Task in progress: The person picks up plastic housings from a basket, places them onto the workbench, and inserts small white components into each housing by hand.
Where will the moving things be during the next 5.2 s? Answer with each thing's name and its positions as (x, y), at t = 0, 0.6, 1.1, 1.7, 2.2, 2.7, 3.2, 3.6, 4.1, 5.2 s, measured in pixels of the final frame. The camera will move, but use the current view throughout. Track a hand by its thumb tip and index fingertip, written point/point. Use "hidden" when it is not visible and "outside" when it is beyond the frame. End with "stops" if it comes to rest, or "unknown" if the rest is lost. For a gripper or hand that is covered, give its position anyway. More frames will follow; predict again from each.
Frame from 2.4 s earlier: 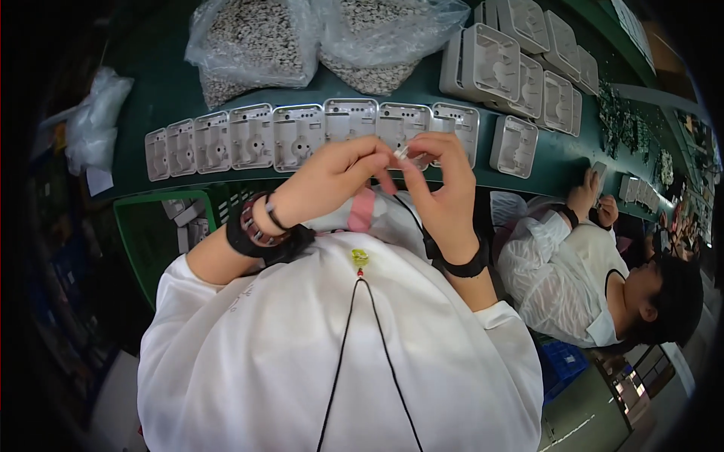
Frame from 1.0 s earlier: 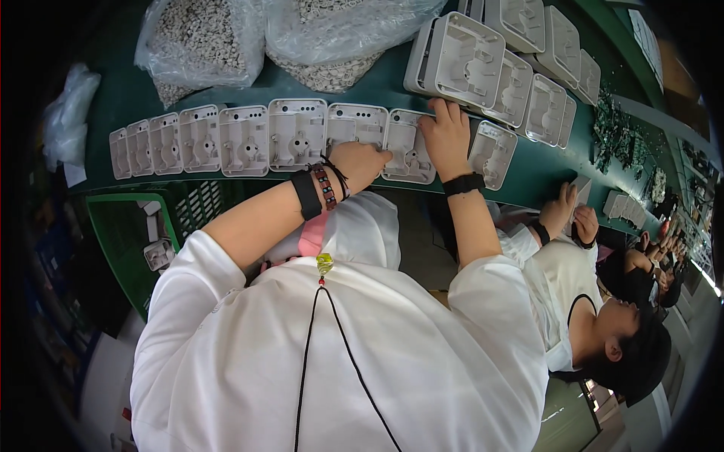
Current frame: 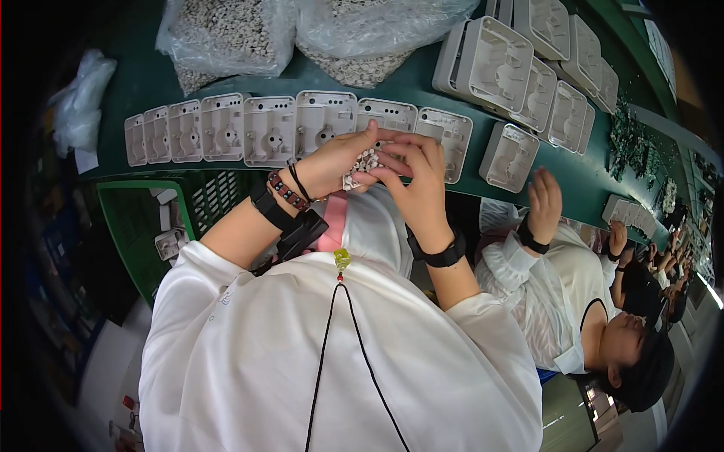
handful of small white plastic buttons: (362, 167) (351, 189) (322, 179) (291, 169) (279, 185) (287, 184) (276, 180) (245, 180) (210, 180) (241, 164)
small white plastic button: hidden hidden hidden hidden hidden (308, 150) (298, 187) (297, 185) hidden hidden
left hand: (376, 121)/(403, 144) (389, 152)/(385, 173) (373, 158)/(364, 164) (305, 140)/(308, 142) (298, 143)/(302, 161) (310, 154)/(315, 165) (301, 212)/(285, 185) (305, 199)/(284, 189) (196, 134)/(212, 164) (239, 116)/(244, 132)
right hand: (379, 169)/(386, 155) (394, 151)/(394, 145) (379, 165)/(381, 158) (401, 116)/(400, 110) (406, 114)/(404, 110) (367, 152)/(364, 132) (314, 197)/(321, 189) (305, 196)/(312, 190) (338, 105)/(342, 101) (335, 132)/(330, 117)

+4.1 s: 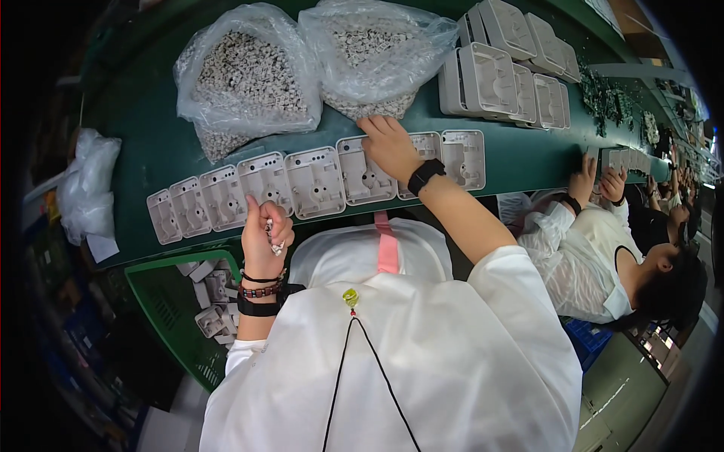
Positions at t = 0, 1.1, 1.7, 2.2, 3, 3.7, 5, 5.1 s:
handful of small white plastic buttons: (275, 237) (303, 216) (340, 215) (349, 208) hidden hidden hidden hidden
left hand: (249, 195)/(274, 221) (289, 172)/(302, 185) (343, 173)/(358, 180) (347, 172)/(367, 183) (354, 193)/(358, 200) (307, 207)/(314, 210) (278, 210)/(284, 209) (281, 208)/(287, 206)
right hand: (370, 148)/(371, 144) (378, 171)/(371, 159) (354, 207)/(356, 200) (364, 207)/(363, 195) (369, 217)/(367, 206) (325, 210)/(325, 207) (302, 215)/(286, 200) (297, 215)/(282, 201)

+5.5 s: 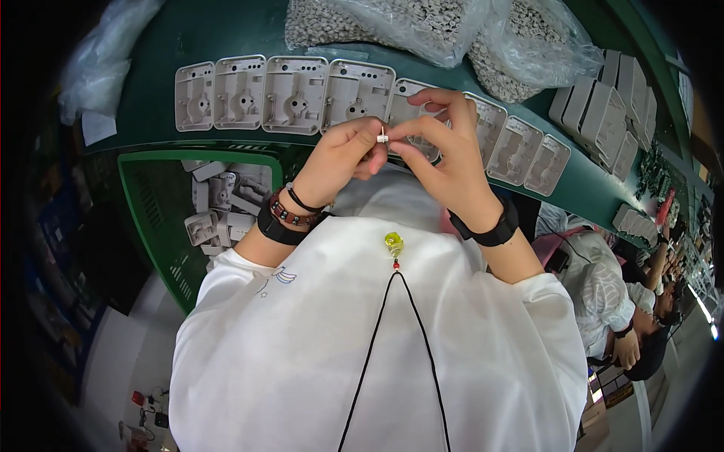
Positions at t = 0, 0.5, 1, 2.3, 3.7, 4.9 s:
small white plastic button: hidden hidden hidden (320, 120) hidden (310, 144)
left hand: (374, 123)/(387, 146) (339, 114)/(352, 130) (279, 111)/(290, 111) (327, 131)/(310, 122) (346, 100)/(354, 93) (316, 154)/(309, 149)
right hand: (400, 147)/(398, 133) (378, 107)/(376, 97) (374, 76)/(378, 73) (328, 127)/(331, 117) (363, 138)/(363, 122) (319, 152)/(322, 141)

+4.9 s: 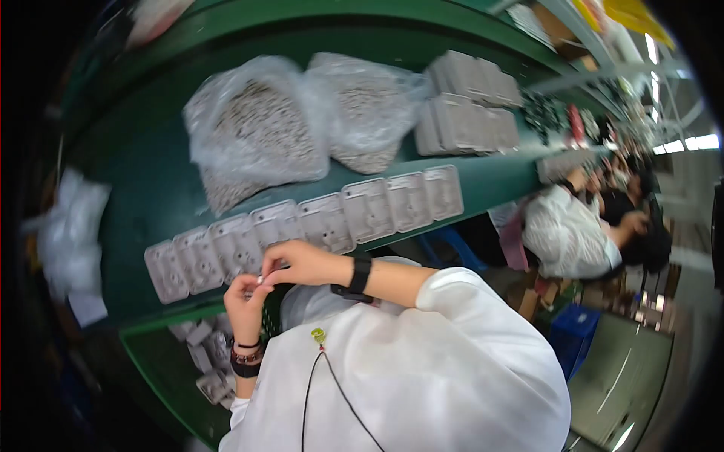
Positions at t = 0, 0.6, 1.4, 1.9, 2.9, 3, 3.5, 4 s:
small white plastic button: hidden hidden hidden hidden (201, 320) (204, 310) (194, 302) (189, 294)
left hand: (269, 285)/(263, 284) (221, 297)/(236, 299) (196, 310)/(188, 305) (187, 308)/(195, 308) (201, 315)/(206, 311) (202, 312)/(203, 305) (200, 304)/(186, 297) (191, 293)/(193, 293)
right hand: (268, 282)/(267, 274) (238, 243)/(239, 236) (197, 245)/(196, 239) (198, 245)/(199, 240) (208, 225)/(204, 226) (205, 229)/(198, 230) (203, 300)/(190, 300) (193, 289)/(185, 286)

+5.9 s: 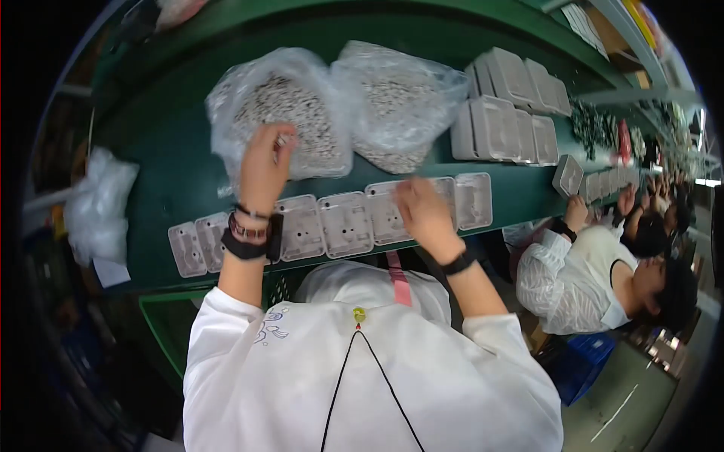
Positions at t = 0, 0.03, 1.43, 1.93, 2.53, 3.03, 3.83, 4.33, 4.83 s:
handful of small white plastic buttons: (283, 140) (288, 126) hidden hidden hidden hidden hidden hidden hidden
handful of small white plastic clips: hidden hidden hidden hidden hidden (520, 220) (500, 227) (455, 230) (454, 229)
left hand: (289, 152)/(288, 136) (295, 141)/(294, 124) (377, 199)/(377, 190) (459, 193)/(475, 198) (508, 202)/(515, 215) (526, 195)/(527, 214) (507, 206)/(513, 227) (464, 215)/(477, 221) (465, 211)/(472, 222)
right hand: (399, 198)/(395, 193) (405, 182)/(401, 177) (380, 81)/(378, 80) (446, 234)/(449, 221) (502, 237)/(502, 220) (536, 258)/(529, 244) (531, 211)/(526, 216) (487, 269)/(492, 278) (490, 258)/(497, 256)

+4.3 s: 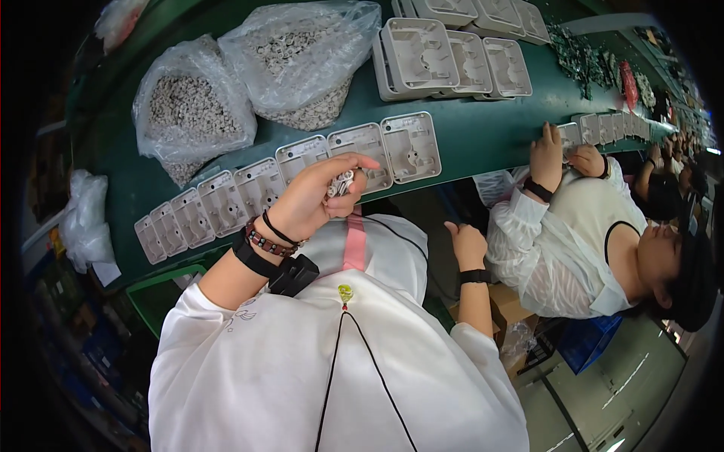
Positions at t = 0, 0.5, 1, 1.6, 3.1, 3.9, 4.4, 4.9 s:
handful of small white plastic clips: (342, 183) (338, 182) (370, 180) (395, 206) (336, 198) hidden hidden hidden
small white plastic clip: hidden hidden hidden hidden hidden (384, 161) (374, 137) hidden
left hand: (350, 163)/(374, 168) (350, 157)/(367, 169) (396, 183)/(395, 180) (425, 208)/(418, 187) (333, 202)/(337, 210) (370, 157)/(371, 188) (364, 161)/(344, 173) (360, 162)/(346, 168)
right hand: (452, 222)/(460, 232) (452, 209)/(462, 206) (454, 193)/(449, 190) (454, 182)/(430, 169) (424, 155)/(423, 147) (384, 163)/(379, 145) (383, 140)/(381, 135) (372, 136)/(366, 134)

